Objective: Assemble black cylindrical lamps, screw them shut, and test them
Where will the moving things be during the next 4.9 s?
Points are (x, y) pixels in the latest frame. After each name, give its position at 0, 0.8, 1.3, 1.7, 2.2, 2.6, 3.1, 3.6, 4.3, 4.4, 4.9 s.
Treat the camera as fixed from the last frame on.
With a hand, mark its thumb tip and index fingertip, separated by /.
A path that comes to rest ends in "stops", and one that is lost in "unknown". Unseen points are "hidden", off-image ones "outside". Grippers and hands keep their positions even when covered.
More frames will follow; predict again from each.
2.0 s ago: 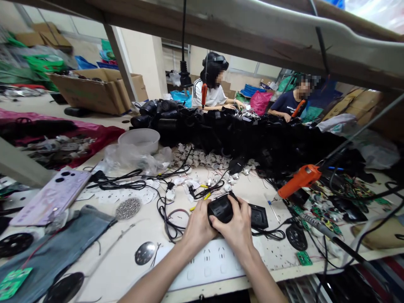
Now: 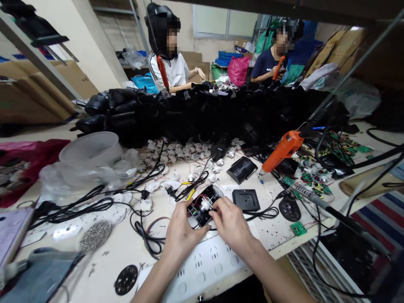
black cylindrical lamp body: (204, 207) (196, 202) (78, 241) (87, 272) (52, 293) (170, 269) (218, 264) (218, 253) (214, 250) stops
black power cord with plug: (146, 234) (146, 234) hidden hidden hidden (243, 289) (256, 288) (248, 289) (242, 300) outside (241, 297)
left hand: (205, 222)/(193, 202) (195, 217)/(180, 198) (102, 255)/(40, 257) (102, 293)/(57, 280) outside/(29, 278) outside/(152, 251) outside/(194, 245) outside/(201, 234) outside/(200, 229) outside/(200, 230) outside/(198, 225)
right hand: (215, 210)/(212, 212) (226, 214)/(221, 215) (143, 222)/(134, 218) unknown

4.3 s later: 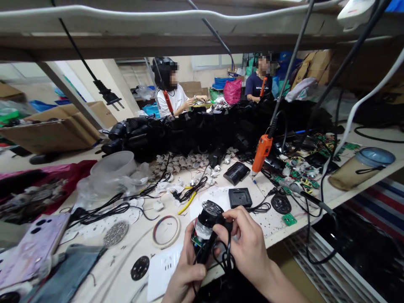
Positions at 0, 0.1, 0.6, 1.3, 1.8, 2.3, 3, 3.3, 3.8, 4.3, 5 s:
black cylindrical lamp body: (207, 227) (207, 227) (207, 227) (220, 265) outside outside outside outside (194, 278) (190, 246) outside
black power cord with plug: (226, 257) (226, 259) (226, 257) (273, 288) (289, 280) (268, 272) (257, 260) (262, 266) (252, 272) (244, 261) (245, 251)
left hand: (207, 267)/(199, 219) (206, 267)/(199, 219) (201, 267)/(197, 215) (204, 261)/(207, 237) (228, 299)/(250, 296) (241, 270)/(265, 302) (249, 272)/(265, 294) (248, 282)/(265, 299) (175, 269)/(191, 252) (174, 238)/(190, 228) (212, 300)/outside
right hand: (220, 224)/(222, 220) (219, 225)/(221, 221) (221, 224)/(223, 218) (241, 239)/(241, 235) (244, 225)/(244, 224) (236, 228)/(237, 231) (234, 228)/(235, 228) (239, 227)/(235, 229) (242, 229)/(239, 232) (251, 229)/(239, 230) (250, 231)/(236, 231)

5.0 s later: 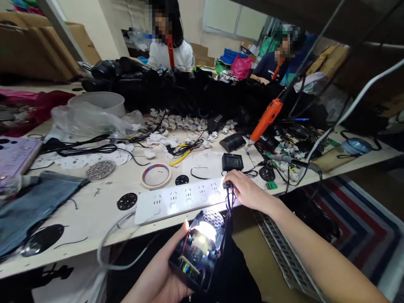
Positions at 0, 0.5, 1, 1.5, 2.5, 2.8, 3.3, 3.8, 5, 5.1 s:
black cylindrical lamp body: (199, 249) (209, 246) (225, 235) (225, 237) (224, 238) (224, 238) (224, 240) (208, 254) (187, 169) (187, 169)
black power cord with plug: (230, 200) (234, 204) (233, 202) (233, 202) (233, 203) (233, 203) (234, 202) (231, 204) (221, 199) (222, 200)
left hand: (197, 227)/(210, 237) (209, 231)/(216, 243) (223, 226)/(230, 236) (222, 225)/(229, 236) (221, 226)/(229, 236) (221, 226)/(229, 237) (221, 226)/(229, 237) (208, 237)/(210, 241) (178, 161)/(189, 164) (179, 160)/(190, 165)
right hand: (236, 188)/(224, 185) (231, 194)/(223, 184) (226, 196)/(223, 184) (226, 196)/(224, 183) (226, 196)/(224, 184) (226, 196)/(224, 184) (226, 197)/(224, 184) (230, 195)/(225, 185) (229, 187)/(223, 186) (229, 188)/(223, 187)

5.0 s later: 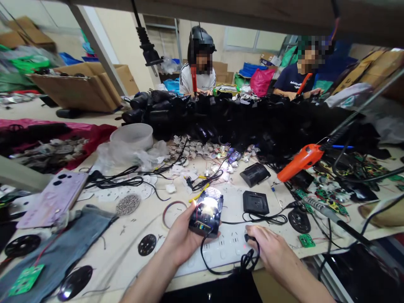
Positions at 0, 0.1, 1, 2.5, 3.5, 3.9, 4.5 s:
black cylindrical lamp body: (207, 212) (208, 213) (207, 216) (201, 215) (191, 220) (190, 221) (199, 221)
black power cord with plug: (245, 259) (246, 260) (246, 259) (254, 250) stops
left hand: (199, 203)/(209, 206) (200, 203)/(210, 207) (197, 200)/(211, 205) (192, 207)/(201, 206) (194, 207)/(203, 213) (195, 209)/(200, 213) (194, 208)/(200, 209)
right hand: (253, 239)/(246, 237) (253, 239)/(246, 237) (258, 242)/(247, 238) (222, 229)/(212, 230) (206, 245)/(196, 246) (207, 248)/(194, 250) (219, 237)/(208, 238)

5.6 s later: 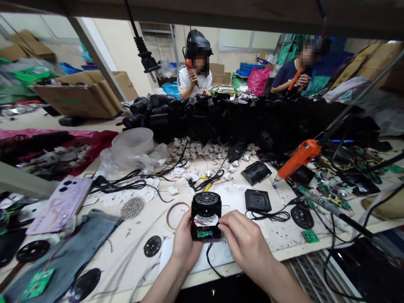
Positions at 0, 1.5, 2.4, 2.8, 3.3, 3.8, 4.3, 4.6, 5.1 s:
black cylindrical lamp body: (206, 216) (209, 220) (211, 216) (210, 219) (212, 224) (213, 225) (213, 220) (212, 222) (208, 222)
left hand: (197, 207)/(200, 208) (201, 204)/(212, 207) (204, 210)/(210, 207) (197, 205)/(214, 209) (200, 207)/(216, 213) (200, 205)/(216, 213) (206, 205)/(215, 210) (215, 214)/(214, 213) (214, 228)/(207, 211)
right hand: (226, 224)/(218, 227) (210, 217)/(203, 222) (220, 228)/(202, 223) (228, 214)/(218, 213) (228, 214)/(218, 217) (227, 212)/(226, 222) (230, 214)/(222, 222) (231, 221)/(219, 230) (230, 234)/(215, 239)

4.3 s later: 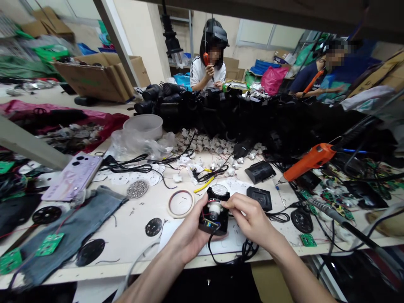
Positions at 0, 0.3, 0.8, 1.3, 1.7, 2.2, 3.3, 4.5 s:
black cylindrical lamp body: (215, 210) (213, 211) (210, 211) (211, 208) (209, 207) (208, 202) (209, 209) (214, 204)
left hand: (209, 195)/(217, 202) (217, 205)/(216, 204) (215, 217)/(210, 201) (215, 212)/(210, 196) (212, 211)/(208, 195) (210, 209)/(206, 191) (200, 216)/(210, 199) (216, 211)/(216, 195)
right hand: (232, 207)/(223, 213) (232, 213)/(219, 219) (231, 225)/(215, 227) (225, 220)/(217, 210) (225, 218)/(215, 205) (226, 216)/(216, 202) (222, 224)/(216, 210) (232, 213)/(222, 215)

